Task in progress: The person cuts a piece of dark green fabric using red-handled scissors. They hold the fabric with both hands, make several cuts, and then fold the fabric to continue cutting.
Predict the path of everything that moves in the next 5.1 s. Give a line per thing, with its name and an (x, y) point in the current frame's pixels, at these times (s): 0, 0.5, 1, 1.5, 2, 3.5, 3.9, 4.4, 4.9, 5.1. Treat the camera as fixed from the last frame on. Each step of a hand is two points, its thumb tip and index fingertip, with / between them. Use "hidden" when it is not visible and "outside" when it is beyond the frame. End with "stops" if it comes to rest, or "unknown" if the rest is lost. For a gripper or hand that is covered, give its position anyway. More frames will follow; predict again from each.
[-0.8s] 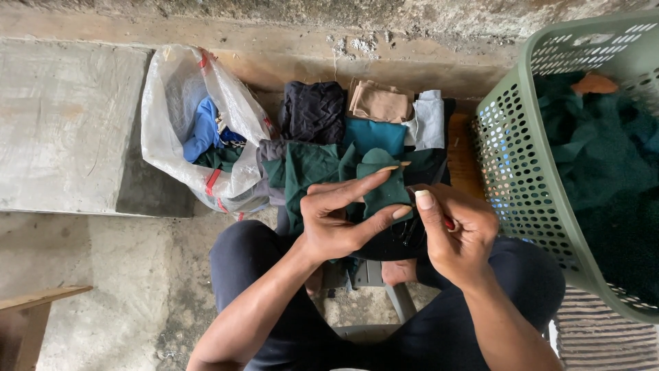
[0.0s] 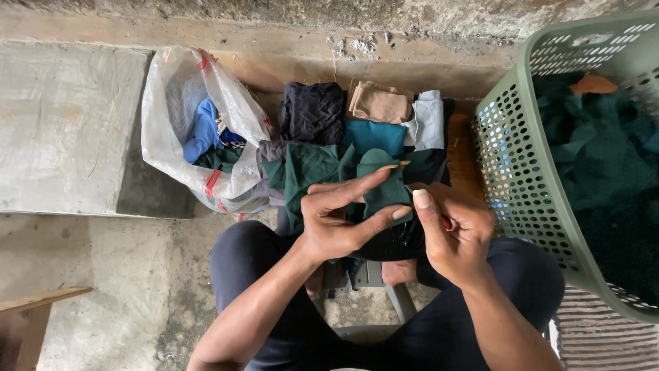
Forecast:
red-handled thread snips: (445, 221) (444, 194) (453, 207) (442, 203) (450, 209) (445, 133) (346, 136) (311, 119) (313, 123) (305, 119)
narrow dark green fabric strip: (384, 189) (397, 199) (371, 174) (367, 192) (386, 213) hidden (292, 250) (240, 265) (267, 228) (269, 216)
left hand: (403, 211)/(382, 165) (416, 226)/(409, 167) (380, 195)/(359, 132) (369, 172)/(341, 112) (367, 177)/(373, 159) (370, 251)/(363, 256) (326, 244)/(320, 244) (280, 243)/(275, 243) (308, 263)/(299, 250) (309, 243)/(311, 246)
right hand: (421, 190)/(422, 231) (404, 189)/(413, 192) (412, 211)/(416, 203) (399, 207)/(405, 203) (446, 206)/(415, 181) (393, 134)/(403, 125) (320, 137)/(323, 149) (289, 142)/(297, 137) (318, 156)/(316, 138) (312, 147)/(310, 134)

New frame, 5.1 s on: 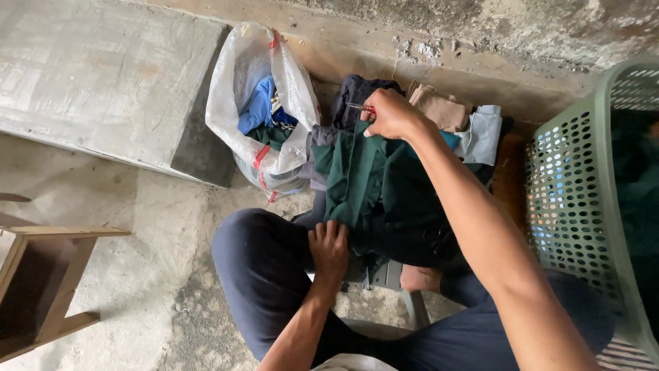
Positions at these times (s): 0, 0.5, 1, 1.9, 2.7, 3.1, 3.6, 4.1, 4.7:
red-handled thread snips: (366, 109) (385, 123) (415, 148) (545, 136) (555, 211) (542, 205) (575, 203) (523, 221) (504, 171)
narrow dark green fabric strip: (357, 180) (355, 172) (373, 180) stops
wide dark green fabric piece: (410, 188) (410, 188) (410, 188) (463, 198) (493, 182) (475, 181) (473, 152) (457, 159) (457, 208)
left hand: (343, 229)/(344, 232) (352, 237)/(352, 233) (360, 244)/(354, 231) (468, 169)/(432, 206) (491, 160)/(471, 195) (474, 160)/(435, 201) (455, 145)/(472, 151) (458, 169)/(452, 147) (433, 204)/(443, 190)
right hand: (366, 137)/(366, 125) (375, 132)/(383, 123) (401, 159)/(420, 166) (511, 123)/(508, 123) (482, 193)/(549, 157) (491, 180)/(498, 177) (542, 174)/(526, 189) (492, 193)/(497, 184) (470, 182)/(489, 196)

